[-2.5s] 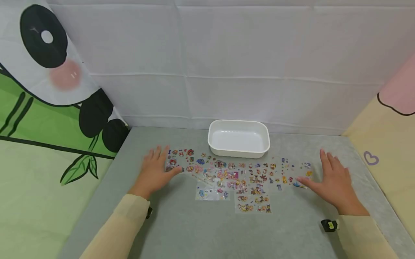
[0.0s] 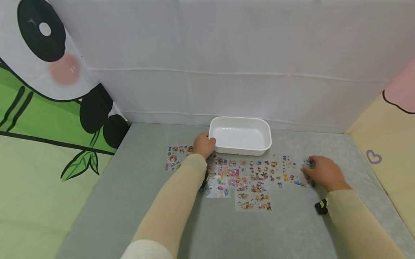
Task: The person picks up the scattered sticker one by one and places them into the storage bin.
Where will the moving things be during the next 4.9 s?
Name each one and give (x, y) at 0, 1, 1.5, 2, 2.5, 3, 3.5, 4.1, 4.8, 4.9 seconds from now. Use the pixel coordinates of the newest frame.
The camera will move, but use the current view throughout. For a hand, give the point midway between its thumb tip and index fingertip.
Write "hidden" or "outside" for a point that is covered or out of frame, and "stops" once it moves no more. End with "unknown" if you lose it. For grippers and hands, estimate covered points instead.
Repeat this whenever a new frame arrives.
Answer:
clear sticker sheet with small blue and yellow stickers: (298, 171) (299, 171) (298, 171) (297, 170) (292, 168) (292, 168) (291, 165) (291, 154) (267, 143) (264, 141)
right hand: (299, 164) (301, 163) (299, 165) (299, 165) (300, 160) (299, 158) (300, 158) (299, 149) (278, 138) (276, 136)

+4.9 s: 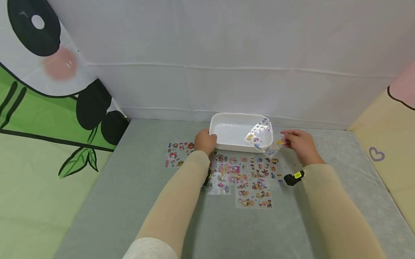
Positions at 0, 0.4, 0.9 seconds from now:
clear sticker sheet with small blue and yellow stickers: (265, 139) (257, 132) (251, 127)
right hand: (277, 134) (269, 127) (261, 121)

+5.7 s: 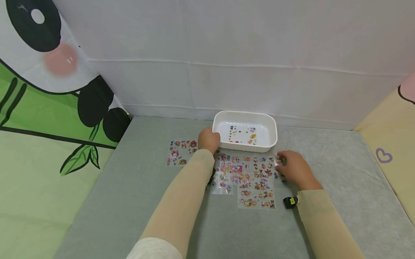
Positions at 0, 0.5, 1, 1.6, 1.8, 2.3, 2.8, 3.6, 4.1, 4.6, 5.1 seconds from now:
clear sticker sheet with brown and blue cartoon stickers: (270, 170) (270, 170) (270, 170) (267, 173) (267, 172) (271, 167) (273, 159) (262, 144) (261, 132) (262, 128) (257, 128)
right hand: (270, 160) (270, 159) (269, 164) (269, 160) (270, 159) (276, 152) (278, 144) (266, 131) (267, 121) (269, 117) (262, 116)

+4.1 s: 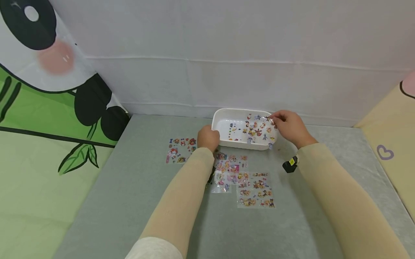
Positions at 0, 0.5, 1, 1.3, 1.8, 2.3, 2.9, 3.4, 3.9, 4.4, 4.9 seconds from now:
clear sticker sheet with brown and blue cartoon stickers: (260, 130) (262, 126) (256, 126) (252, 130) (249, 130) (242, 133) stops
right hand: (266, 119) (269, 115) (262, 114) (257, 119) (254, 122) (258, 123) (259, 128) (256, 145) (253, 161) (254, 172) (257, 176)

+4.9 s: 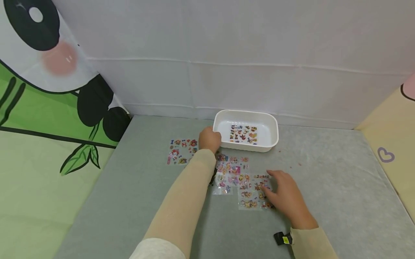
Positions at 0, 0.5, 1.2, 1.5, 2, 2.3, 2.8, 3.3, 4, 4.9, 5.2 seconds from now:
clear sticker sheet with orange and pink cartoon stickers: (257, 192) (257, 192) (257, 192) (257, 192) (257, 191) (256, 190) (254, 193) (253, 189) (253, 185) (252, 167) (250, 159)
right hand: (259, 178) (260, 180) (259, 179) (259, 179) (260, 178) (259, 179) (258, 178) (261, 174) (261, 172) (258, 152) (256, 145)

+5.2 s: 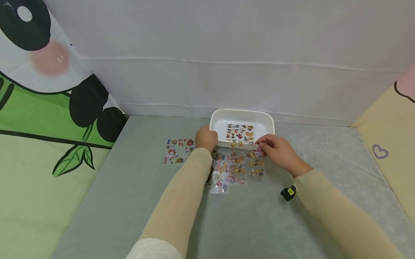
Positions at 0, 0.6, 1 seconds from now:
clear sticker sheet with orange and pink cartoon stickers: (246, 158) (249, 143) (249, 134)
right hand: (252, 144) (252, 131) (254, 121)

